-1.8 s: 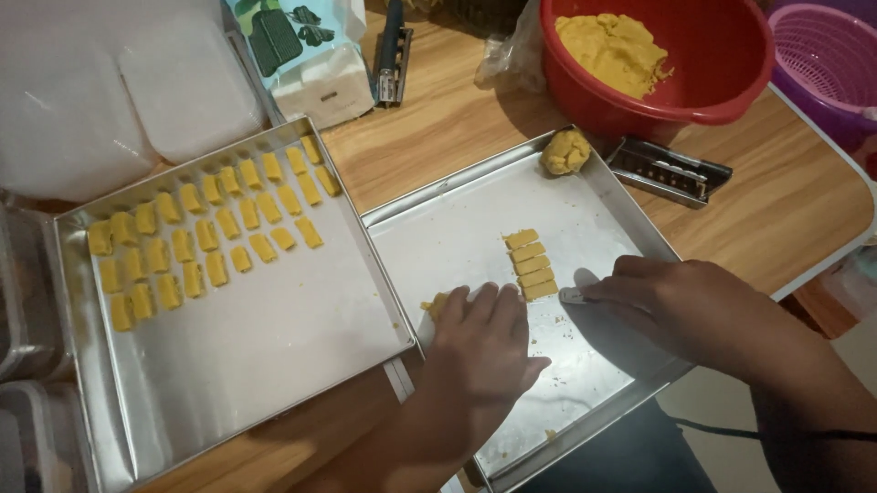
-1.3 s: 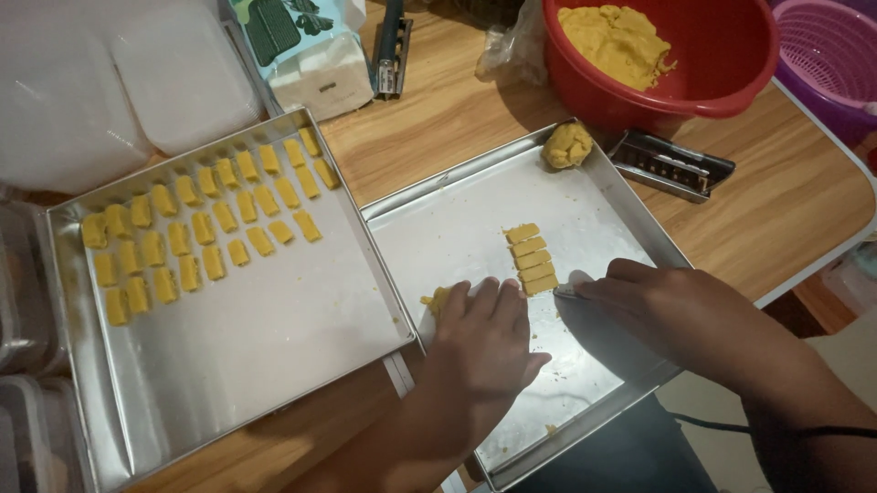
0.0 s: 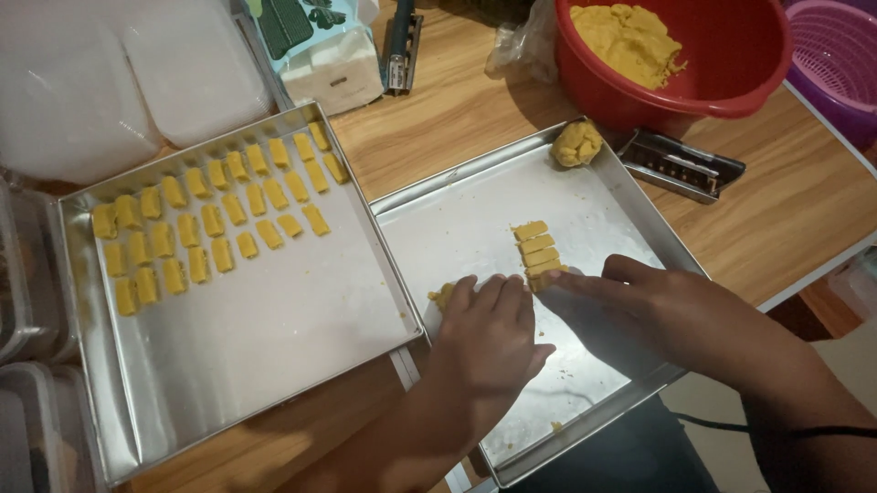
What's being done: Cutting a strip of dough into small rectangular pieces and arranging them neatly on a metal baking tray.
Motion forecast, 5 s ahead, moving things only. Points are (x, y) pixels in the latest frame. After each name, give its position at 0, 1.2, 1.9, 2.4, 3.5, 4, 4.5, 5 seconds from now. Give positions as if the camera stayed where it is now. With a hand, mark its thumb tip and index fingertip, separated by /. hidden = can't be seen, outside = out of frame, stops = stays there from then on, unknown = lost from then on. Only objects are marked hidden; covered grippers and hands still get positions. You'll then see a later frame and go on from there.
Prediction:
metal spoon: hidden (631, 298) (629, 298) (631, 297) (604, 266) (591, 286) (611, 275) (635, 267)
rectangular yellow dough piece: (544, 281) (329, 177) (332, 210) (323, 201) (336, 208) stops
left hand: (548, 347)/(522, 298) (330, 190)/(326, 170) (321, 208)/(337, 207) (332, 209)/(325, 179) (337, 213)/(331, 201) (325, 202)/(319, 190) stops
right hand: (628, 318)/(550, 278) (627, 315)/(588, 253) (625, 307)/(581, 258) (627, 307)/(586, 258) (568, 304)/(524, 294) (566, 300)/(532, 274) (587, 303)/(535, 294) (605, 273)/(593, 262)

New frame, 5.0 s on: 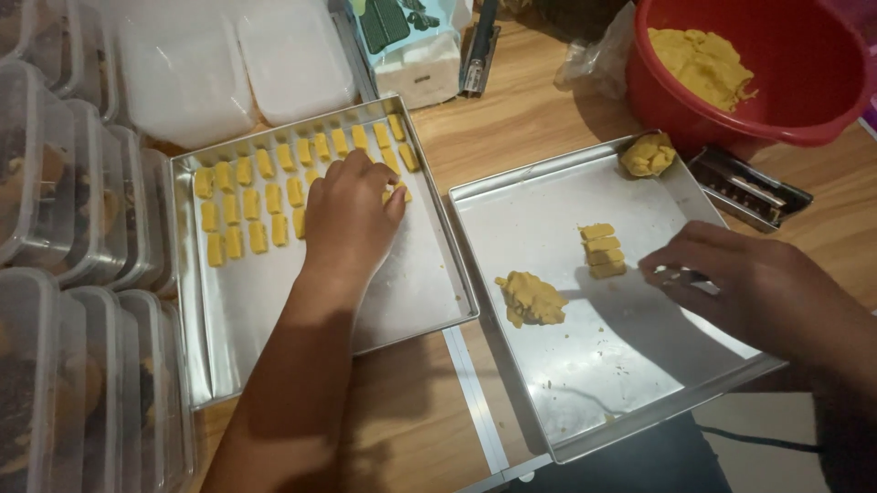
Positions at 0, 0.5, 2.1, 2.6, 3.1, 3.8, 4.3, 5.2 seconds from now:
metal spoon: (692, 281) (618, 309) (633, 313) (592, 315) (623, 332) (662, 354) (695, 295) (736, 300)
right hand: (661, 284)/(649, 273) (584, 327)/(530, 307) (604, 312)/(587, 293) (592, 318)/(551, 280) (594, 346)/(552, 260) (666, 367)/(659, 355) (717, 336)/(671, 288) (665, 320)/(643, 288)

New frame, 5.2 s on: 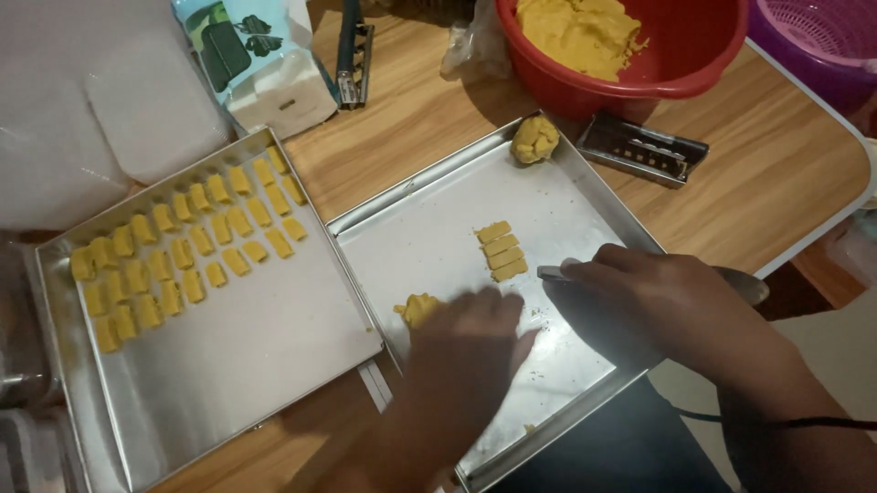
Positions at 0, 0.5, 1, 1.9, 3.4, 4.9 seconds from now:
metal spoon: (644, 281) (639, 280) (633, 271) (605, 265) (589, 285) (625, 252)
rectangular yellow dough piece: (508, 270) (508, 270) (508, 270) (503, 267) (270, 201) (311, 217)
left hand: (533, 338)/(509, 320) (521, 305)/(490, 280) (517, 303)/(478, 283) (519, 299)/(477, 288) (275, 205)/(270, 202) (508, 254)/(467, 242)
right hand: (583, 312)/(556, 284) (593, 316)/(558, 276) (596, 298)/(543, 265) (542, 309)/(497, 268) (589, 308)/(552, 242) (587, 268)/(558, 249)

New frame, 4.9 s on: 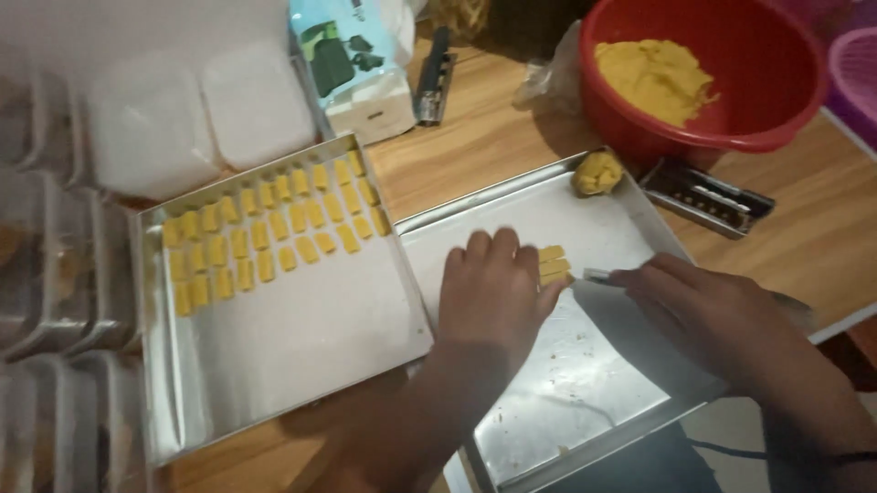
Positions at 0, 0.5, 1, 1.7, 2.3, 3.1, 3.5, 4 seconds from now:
metal spoon: (685, 293) (687, 293) (684, 286) (671, 279) (666, 278) (643, 277) (664, 288) (665, 298)
rectangular yellow dough piece: (555, 278) (555, 278) (555, 278) (555, 278) (552, 281) (545, 282) (560, 287) (537, 273)
left hand: (566, 279)/(525, 262) (567, 321)/(523, 304) (565, 322)/(530, 293) (560, 325)/(527, 299) (549, 322)/(522, 311) (534, 320)/(520, 295) (556, 327)/(545, 257) (543, 283)/(544, 258)
right hand: (643, 303)/(615, 281) (649, 329)/(604, 286) (622, 317)/(586, 286) (596, 296)/(578, 276) (607, 316)/(559, 283) (610, 319)/(535, 289) (601, 312)/(558, 260) (624, 319)/(591, 250)

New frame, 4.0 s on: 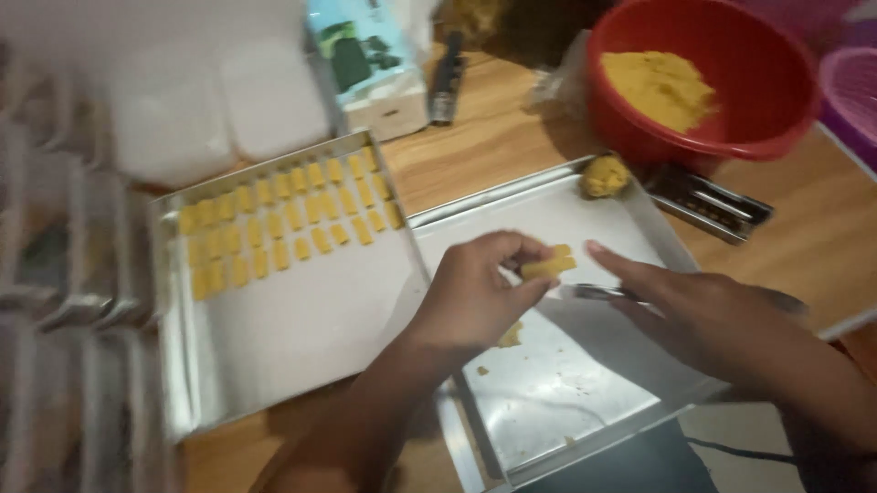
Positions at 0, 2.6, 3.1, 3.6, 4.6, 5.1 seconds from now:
metal spoon: (665, 297) hidden (646, 314) (696, 279) (669, 262) (655, 261)
rectangular yellow dough piece: (544, 268) hidden hidden (202, 324) stops
left hand: (550, 278)/(551, 254) (190, 296)/(193, 287) (325, 254)/(294, 243) (571, 309)/(534, 283) (577, 331)/(544, 289) (571, 329)/(541, 289)

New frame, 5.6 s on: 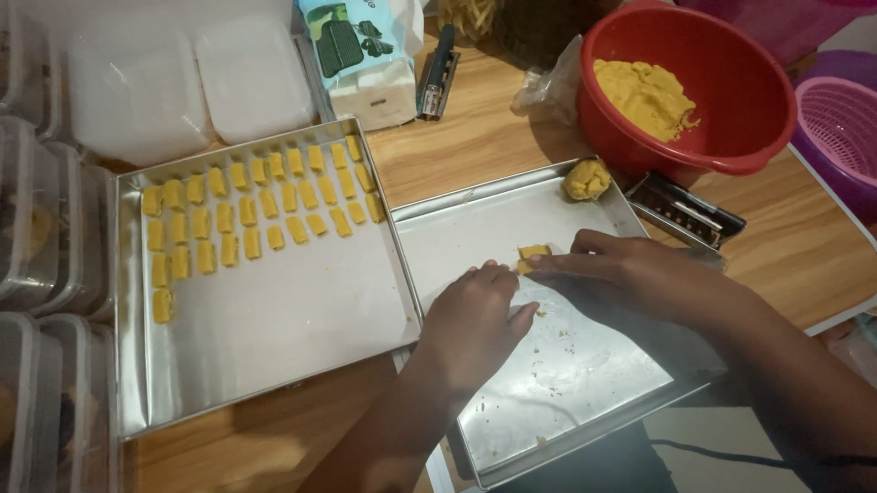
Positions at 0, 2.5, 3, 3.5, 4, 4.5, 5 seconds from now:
metal spoon: (628, 263) hidden hidden (631, 271) (653, 252) (643, 246) (625, 251)
rectangular yellow dough piece: (528, 266) (196, 282) (193, 289) (189, 296) (185, 303) stops
left hand: (531, 309)/(512, 287) (197, 291)/(188, 284) (216, 252)/(240, 269) (563, 284)/(514, 241) (551, 313)/(519, 253) (546, 318)/(521, 257) (542, 317)/(517, 267)

